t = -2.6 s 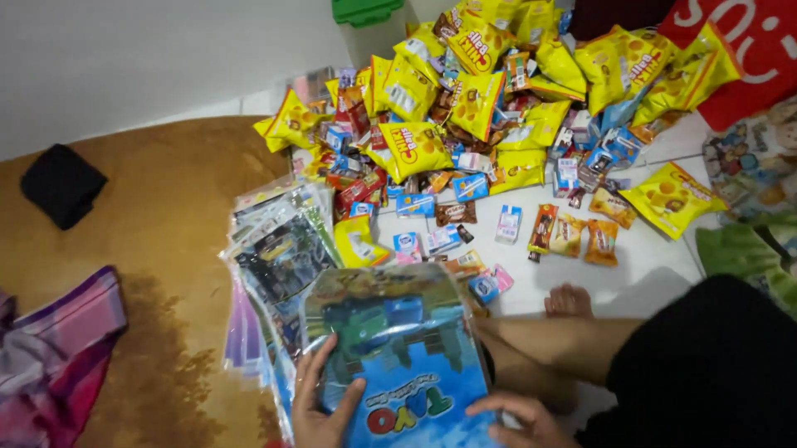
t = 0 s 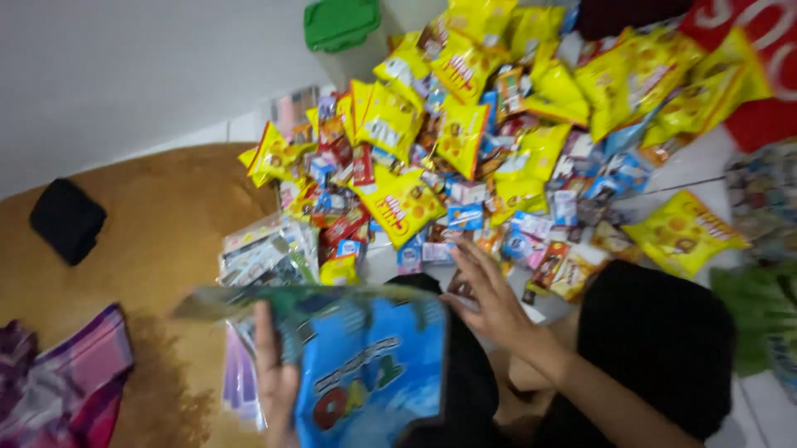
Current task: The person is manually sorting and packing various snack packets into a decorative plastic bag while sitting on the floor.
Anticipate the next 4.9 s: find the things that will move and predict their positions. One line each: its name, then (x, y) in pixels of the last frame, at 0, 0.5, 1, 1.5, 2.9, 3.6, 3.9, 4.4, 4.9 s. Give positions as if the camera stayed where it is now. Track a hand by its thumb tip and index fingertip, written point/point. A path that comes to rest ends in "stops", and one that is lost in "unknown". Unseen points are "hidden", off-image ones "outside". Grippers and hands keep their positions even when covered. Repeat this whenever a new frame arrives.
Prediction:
blue Tayo plastic bag: hidden (412, 381) (416, 355) (493, 232) (481, 228) (480, 227) (477, 233) (474, 226) (458, 237)
right hand: (440, 301)/(449, 250) (467, 431)/(466, 409) (455, 400)/(439, 366) (536, 275)/(519, 240) (513, 272)/(522, 257) (511, 282)/(520, 270) (519, 281)/(523, 271) (529, 269)/(544, 243) (558, 271)/(576, 252)

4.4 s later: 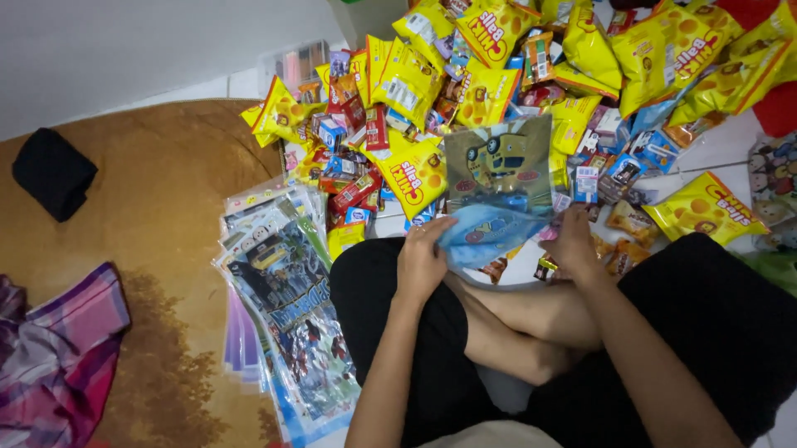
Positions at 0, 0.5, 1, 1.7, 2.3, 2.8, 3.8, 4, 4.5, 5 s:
blue Tayo plastic bag: (498, 193) (481, 204) (496, 205) (497, 196) (497, 199) (496, 191) (497, 201) (497, 201) (498, 203) (493, 196)
pink and blue milk carton: hidden (581, 231) (485, 244) (475, 241) stops
yellow-orange snack packet: (589, 258) (589, 258) (589, 258) (589, 258) (566, 231) (538, 200) (508, 243) stops
orange-red wafer bar: (564, 246) (564, 246) (564, 246) (564, 246) (564, 246) (564, 246) (564, 246) (564, 246) (587, 230) (482, 226)
left hand: (435, 250)/(456, 222) (425, 253)/(444, 221) (452, 255)/(470, 229) (447, 246)/(468, 217) (452, 248)/(463, 218) (450, 241)/(465, 220) stops
right hand: (541, 243)/(559, 217) (575, 244)/(594, 227) (490, 270)/(498, 228) (489, 224)/(482, 210) (586, 236)/(619, 222) (537, 208)/(562, 178) (528, 199)/(523, 187) (576, 211)/(602, 196) (592, 212)/(606, 219) (491, 225)/(511, 215)

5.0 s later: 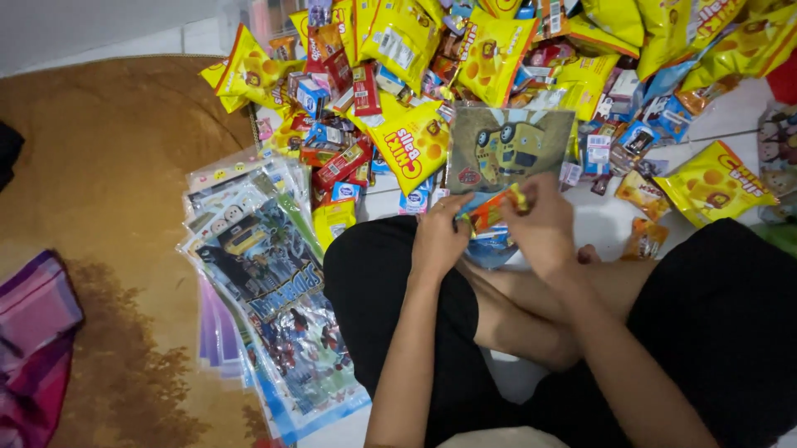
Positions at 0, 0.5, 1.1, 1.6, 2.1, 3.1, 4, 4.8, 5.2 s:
blue Tayo plastic bag: (506, 172) (506, 173) (496, 173) (499, 176) (500, 176) (497, 180) (491, 178) (495, 177) (502, 182)
orange-red wafer bar: (496, 205) (472, 223) stops
red snack packet: hidden hidden hidden hidden hidden (615, 175) (520, 189) (534, 221) (534, 221)
golden-orange snack packet: (644, 194) (644, 194) (644, 194) (644, 194) (656, 200) hidden (660, 223) stops
right hand: (503, 204)/(524, 192) (526, 187)/(522, 181) (515, 245)/(524, 247) (577, 226)/(564, 221) (605, 193)/(605, 183) (603, 201)/(634, 181) (509, 196)/(531, 195) (531, 196)/(536, 184) (582, 202)/(602, 189)

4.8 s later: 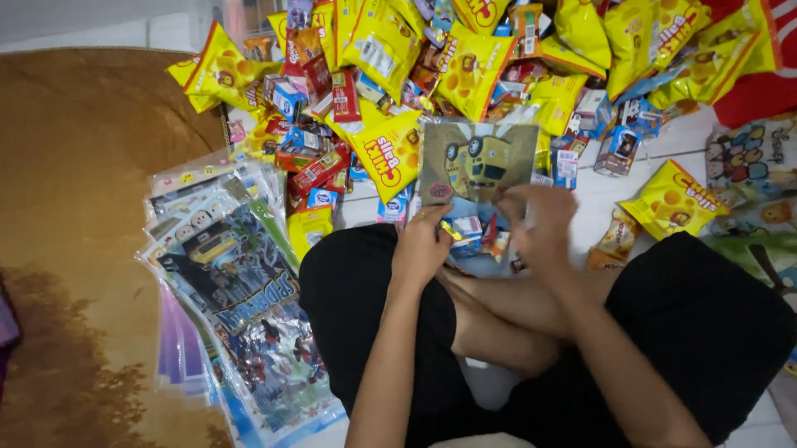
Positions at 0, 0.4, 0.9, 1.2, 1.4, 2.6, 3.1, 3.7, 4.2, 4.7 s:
blue Tayo plastic bag: (476, 187) (482, 192) (489, 194) (487, 192) (487, 190) (507, 191) (507, 197) (506, 200) (513, 194) (509, 194)
small dark candy: (561, 202) (558, 203) (555, 208) (553, 212) (515, 227) hidden hidden hidden hidden hidden
yellow Chiki Balls bag: (389, 152) (389, 152) (389, 152) (389, 152) (389, 152) (392, 146) (312, 124) stops
small pink candy: hidden hidden hidden hidden hidden hidden hidden (404, 120) (484, 230) (504, 235)
left hand: (442, 231)/(452, 205) (445, 235)/(457, 208) (450, 236)/(462, 210) (451, 234)/(462, 209) (449, 232)/(460, 208) (394, 156)/(370, 166) (420, 136)/(415, 114) (415, 95)/(413, 100) (515, 222)/(515, 211) (422, 176)/(407, 154)
right hand: (508, 206)/(513, 195) (553, 212)/(571, 201) (569, 206)/(570, 207) (544, 214)/(554, 211) (524, 220)/(527, 216) (541, 235)/(529, 212) (530, 242)/(524, 209) (528, 247)/(524, 210) (535, 240)/(524, 214) (537, 243)/(523, 214)

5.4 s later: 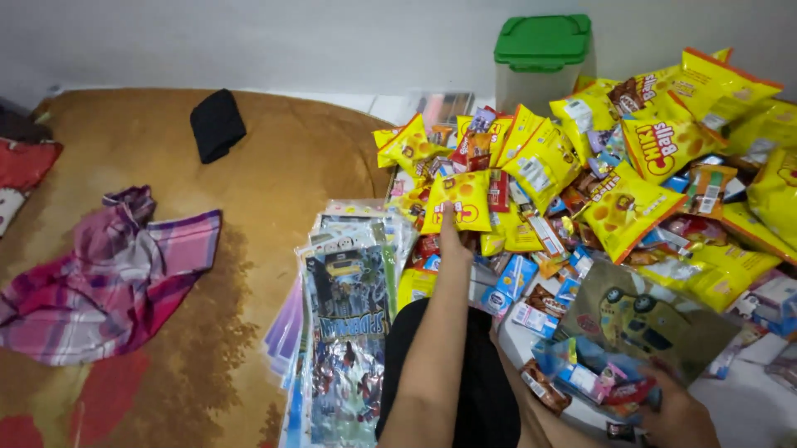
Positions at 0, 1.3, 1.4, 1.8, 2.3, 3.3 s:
blue Tayo plastic bag: (626, 342) (634, 331) (637, 333) (640, 334) (647, 343) (623, 343)
yellow Chiki Balls bag: (457, 203) (629, 379) (624, 377) (599, 352) (620, 343) (607, 322)
left hand: (450, 206)/(457, 214) (610, 359)/(635, 356) (605, 360)/(629, 349) (552, 318)/(551, 308) (557, 312)/(554, 308) (647, 297)/(651, 295)
right hand: (644, 408)/(640, 368) (641, 406)/(638, 381) (639, 405)/(637, 376) (648, 413)/(640, 375) (705, 403)/(698, 377) (696, 388)/(699, 381)

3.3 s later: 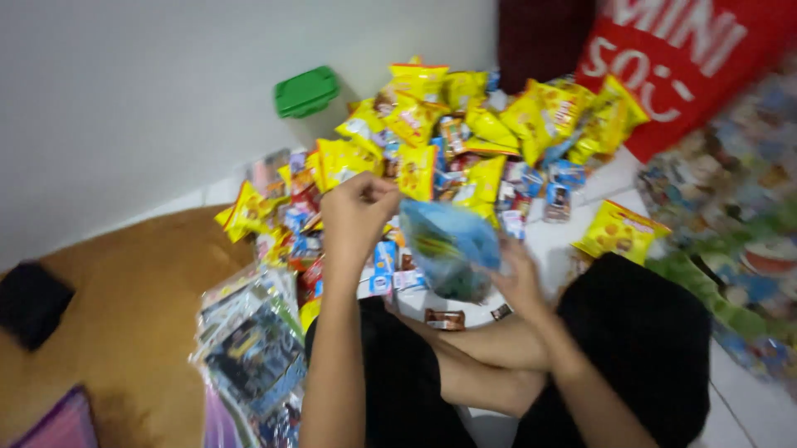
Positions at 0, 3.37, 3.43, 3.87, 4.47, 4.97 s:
Spider-Man plastic bag: (259, 367) (431, 236) (426, 233) (451, 222) (457, 228) (465, 235)
left hand: (393, 197)/(397, 196) (337, 227)/(365, 214) (340, 212)/(370, 202) (415, 294)/(439, 250) (446, 280)/(414, 252) (422, 276)/(422, 263)
right hand: (498, 248)/(497, 243) (496, 286)/(490, 278) (505, 276)/(496, 271) (499, 264)/(501, 263) (510, 254)/(508, 244) (532, 269)/(515, 260)

